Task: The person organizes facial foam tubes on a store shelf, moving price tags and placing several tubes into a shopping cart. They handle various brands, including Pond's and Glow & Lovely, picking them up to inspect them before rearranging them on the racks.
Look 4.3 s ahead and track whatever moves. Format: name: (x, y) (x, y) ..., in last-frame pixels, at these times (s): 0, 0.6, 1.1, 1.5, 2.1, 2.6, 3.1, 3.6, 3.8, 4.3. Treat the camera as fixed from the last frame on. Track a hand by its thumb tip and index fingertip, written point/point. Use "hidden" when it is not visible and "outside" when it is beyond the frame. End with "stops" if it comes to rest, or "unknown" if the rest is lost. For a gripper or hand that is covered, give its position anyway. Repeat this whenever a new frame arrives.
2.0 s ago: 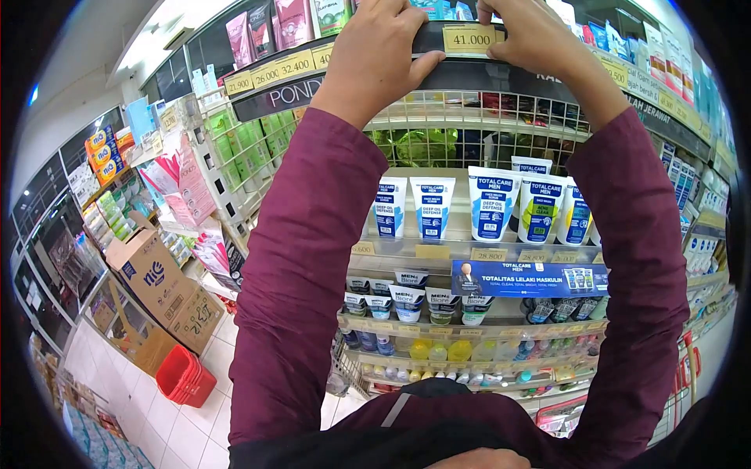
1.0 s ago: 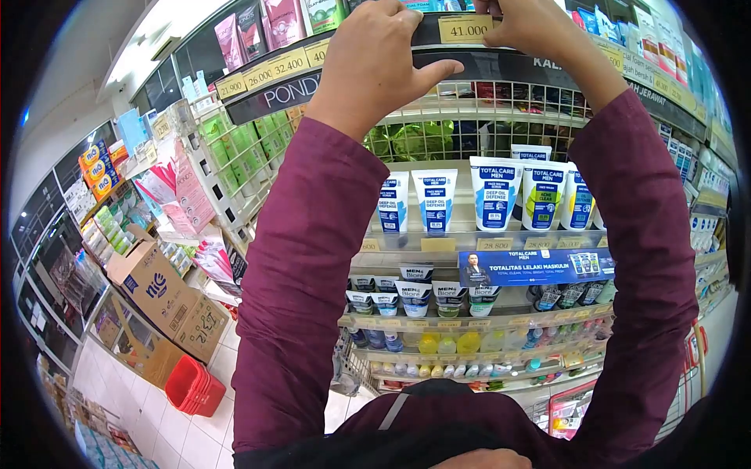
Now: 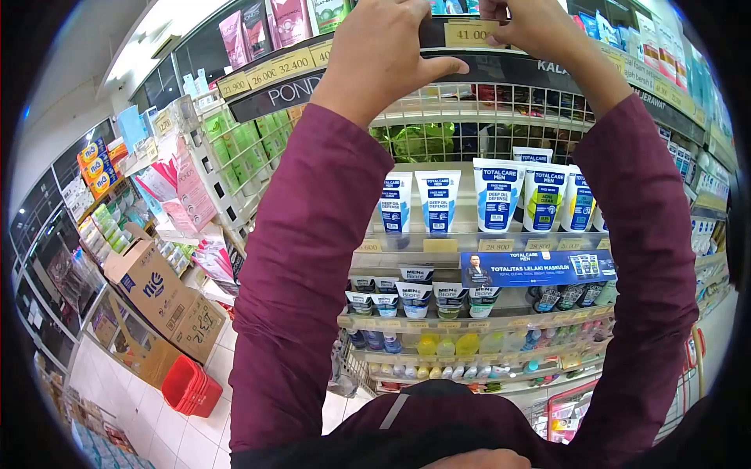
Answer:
yellow 41.000 price tag: (472, 34) (447, 33) (433, 35) stops
left hand: (457, 62)/(417, 20) (409, 52)/(395, 23) (412, 56)/(392, 25) (411, 50)/(398, 21) (407, 42)/(401, 19) (406, 40)/(406, 19) (405, 44)/(400, 23) (400, 45)/(394, 20) (389, 45)/(392, 21) (392, 38)/(396, 20)
right hand: (500, 32)/(496, 24) (483, 28)/(473, 21) (461, 24)/(453, 20) (459, 18)/(454, 20) (463, 12)/(456, 15) (463, 13)/(459, 16) (464, 12)/(461, 18) (461, 13)/(459, 16) (452, 12)/(455, 14) (450, 22)/(452, 21)

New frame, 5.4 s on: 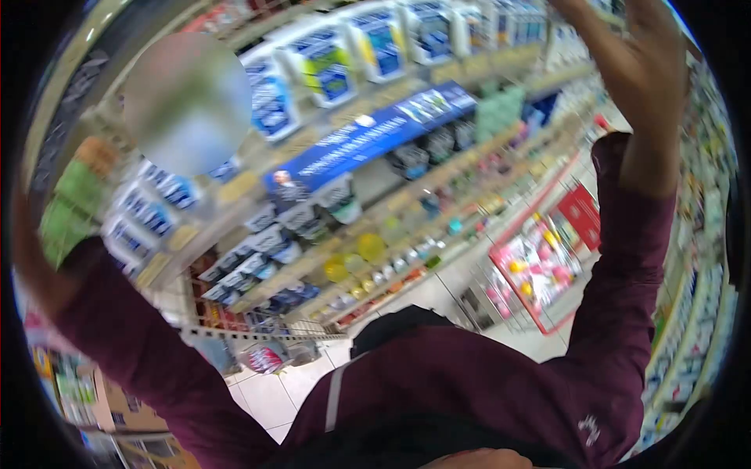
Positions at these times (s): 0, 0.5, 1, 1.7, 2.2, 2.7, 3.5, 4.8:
white and pink facial foam tube: hidden (551, 268) (540, 287) (549, 235) (556, 232) (519, 128) (520, 115) hidden

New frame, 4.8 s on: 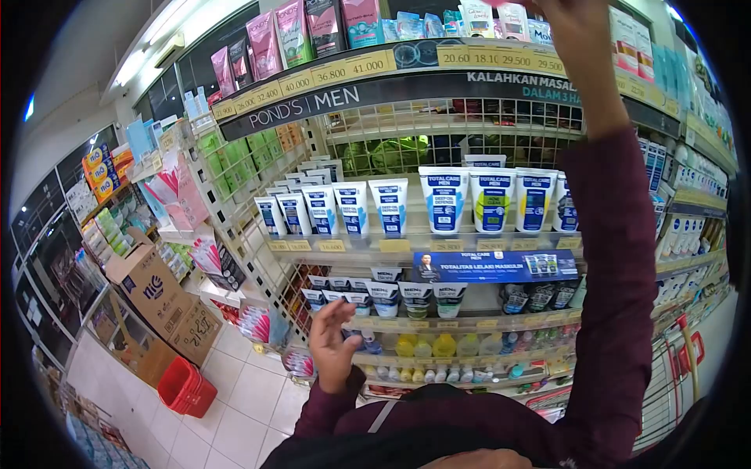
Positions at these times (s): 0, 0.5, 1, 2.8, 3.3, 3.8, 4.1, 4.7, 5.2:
white and pink facial foam tube: (514, 2) hidden hidden hidden hidden hidden hidden (586, 434) (602, 416)

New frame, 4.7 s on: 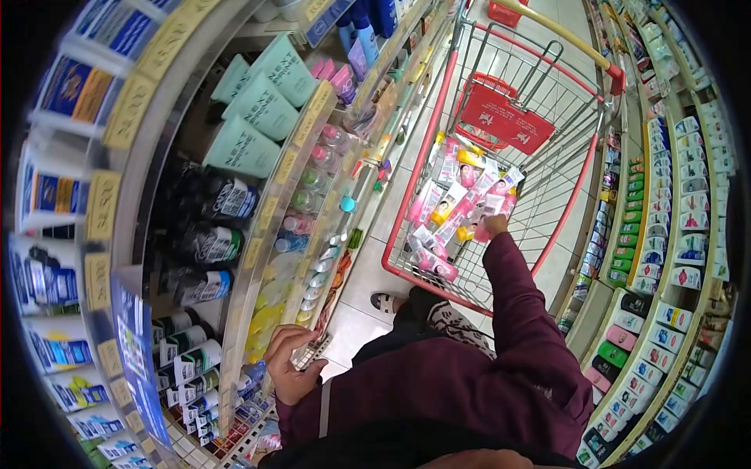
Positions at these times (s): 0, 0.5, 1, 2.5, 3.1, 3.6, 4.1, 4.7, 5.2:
white and pink facial foam tube: (490, 212) (487, 184) (487, 184) hidden hidden hidden hidden hidden hidden
white and pink facial foam tube: (465, 208) (468, 204) (450, 190) hidden hidden hidden (484, 192) hidden hidden
left hand: (336, 359)/(314, 333) (366, 315)/(347, 292) (351, 351)/(328, 330) (273, 441)/(253, 438) unknown
right hand: (484, 212)/(485, 213) (448, 226)/(446, 216) (451, 192)/(450, 185) unknown

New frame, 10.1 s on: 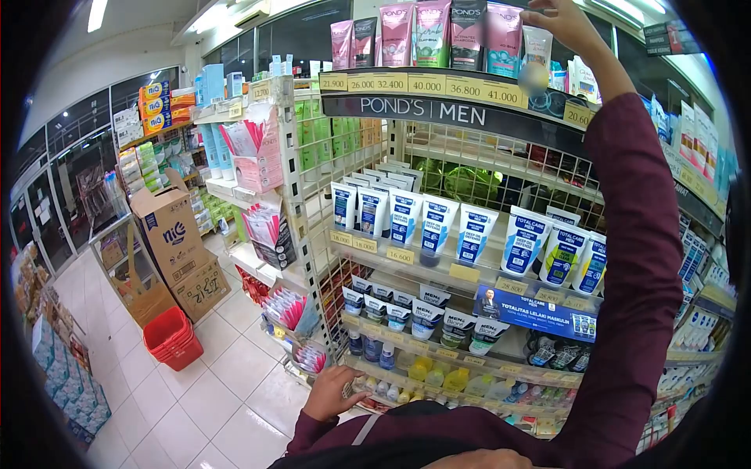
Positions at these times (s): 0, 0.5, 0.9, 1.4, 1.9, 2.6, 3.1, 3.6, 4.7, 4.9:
left hand: (371, 395)/(361, 375) (343, 402)/(329, 384) (341, 399)/(328, 381) (333, 402)/(318, 385) (333, 405)/(318, 386) (337, 405)/(322, 386) (373, 362)/(367, 327) (396, 376)/(397, 338) (418, 364)/(432, 305) (449, 340)/(467, 273)
right hand: (527, 20)/outside (521, 11)/(519, 18) outside (481, 6)/(485, 2) (482, 8)/(484, 3) outside (556, 65)/(557, 60) (534, 82)/(540, 74) (533, 81)/(534, 74) (539, 85)/(536, 72)

